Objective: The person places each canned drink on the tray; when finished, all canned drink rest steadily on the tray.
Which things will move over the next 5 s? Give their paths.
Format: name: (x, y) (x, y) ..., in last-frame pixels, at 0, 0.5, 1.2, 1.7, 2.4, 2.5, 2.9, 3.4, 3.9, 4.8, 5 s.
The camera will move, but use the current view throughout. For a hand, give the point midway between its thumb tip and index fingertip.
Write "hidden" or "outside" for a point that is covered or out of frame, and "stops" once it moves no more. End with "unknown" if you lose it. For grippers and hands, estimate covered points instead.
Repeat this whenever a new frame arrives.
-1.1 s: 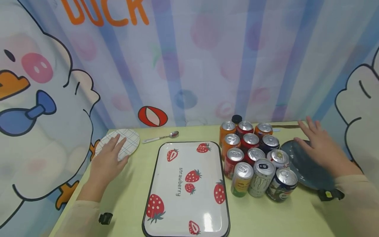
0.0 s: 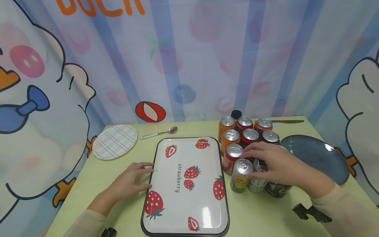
yellow and green can: (241, 176) (242, 176) (207, 164) (177, 148) (170, 142) stops
tall silver can: (257, 182) (257, 182) (257, 182) (257, 182) (257, 182) (257, 182) (257, 182) (257, 182) (264, 173) (251, 175) (236, 165)
right hand: (239, 164) (237, 167) (204, 155) (175, 140) (168, 133) (168, 132) (176, 132) (207, 147) (246, 155) (243, 163) (230, 155)

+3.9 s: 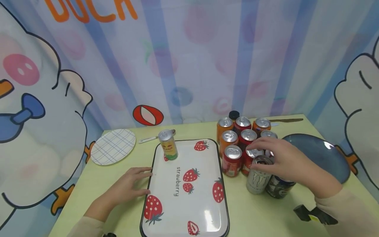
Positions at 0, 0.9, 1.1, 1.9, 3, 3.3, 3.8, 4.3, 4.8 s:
tall silver can: (259, 176) (247, 178) (231, 167) (185, 141) stops
blue Pepsi can: (280, 188) (280, 188) (280, 188) (280, 188) (280, 188) (280, 188) (280, 188) (276, 179) (270, 187)
right hand: (244, 157) (241, 165) (228, 157) (181, 132) (211, 140) (237, 152) (269, 168) (273, 173) (267, 179)

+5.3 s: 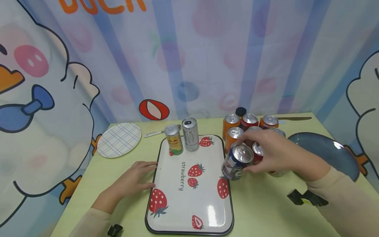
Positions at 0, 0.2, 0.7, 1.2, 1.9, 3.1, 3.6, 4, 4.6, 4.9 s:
blue Pepsi can: (238, 161) (221, 150) (210, 137) (209, 138) (208, 134) stops
red can with blue patch: (238, 159) (238, 159) (238, 159) (238, 159) (238, 159) (238, 158) (226, 157) (193, 157) (173, 156) (174, 156)
right hand: (236, 155) (221, 143) (207, 131) (206, 132) (222, 145) (233, 152) (221, 151) (190, 149) (171, 149) (178, 150)

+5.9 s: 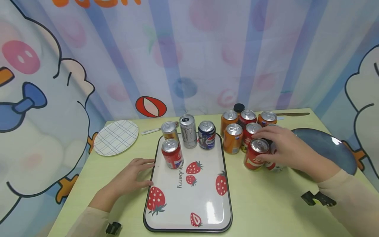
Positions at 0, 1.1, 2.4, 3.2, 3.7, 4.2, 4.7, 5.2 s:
red Coca-Cola can: (256, 154) (252, 154) (191, 150) stops
white Diet Coke can: (275, 163) (275, 163) (275, 163) (275, 163) (277, 155) (278, 156) (258, 158) (221, 153)
right hand: (250, 146) (248, 146) (188, 143) (226, 139) (269, 140) (272, 148) (253, 150) (218, 146)

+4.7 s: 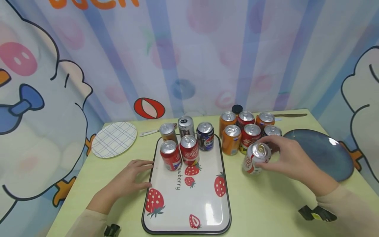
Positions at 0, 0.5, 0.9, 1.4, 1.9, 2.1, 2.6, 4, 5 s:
white Diet Coke can: (256, 159) (220, 154) (213, 154) stops
orange soda can: (231, 140) (231, 140) (231, 140) (231, 140) (231, 140) (232, 140) (232, 142) (174, 174) (170, 177)
right hand: (251, 151) (217, 147) (208, 147) (212, 143) (228, 131) (228, 133) (227, 136) (171, 169) (216, 149)

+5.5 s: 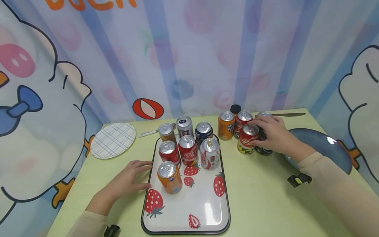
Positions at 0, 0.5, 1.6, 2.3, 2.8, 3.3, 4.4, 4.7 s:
red and yellow Coca-Cola can: (248, 139) (247, 140) (196, 174) (192, 174) stops
dark Pepsi can: (264, 149) (264, 149) (264, 149) (264, 149) (264, 149) (267, 139) (265, 144) (246, 155)
right hand: (244, 132) (244, 135) (195, 168) (193, 165) (237, 140) (259, 130) (259, 138) (243, 150)

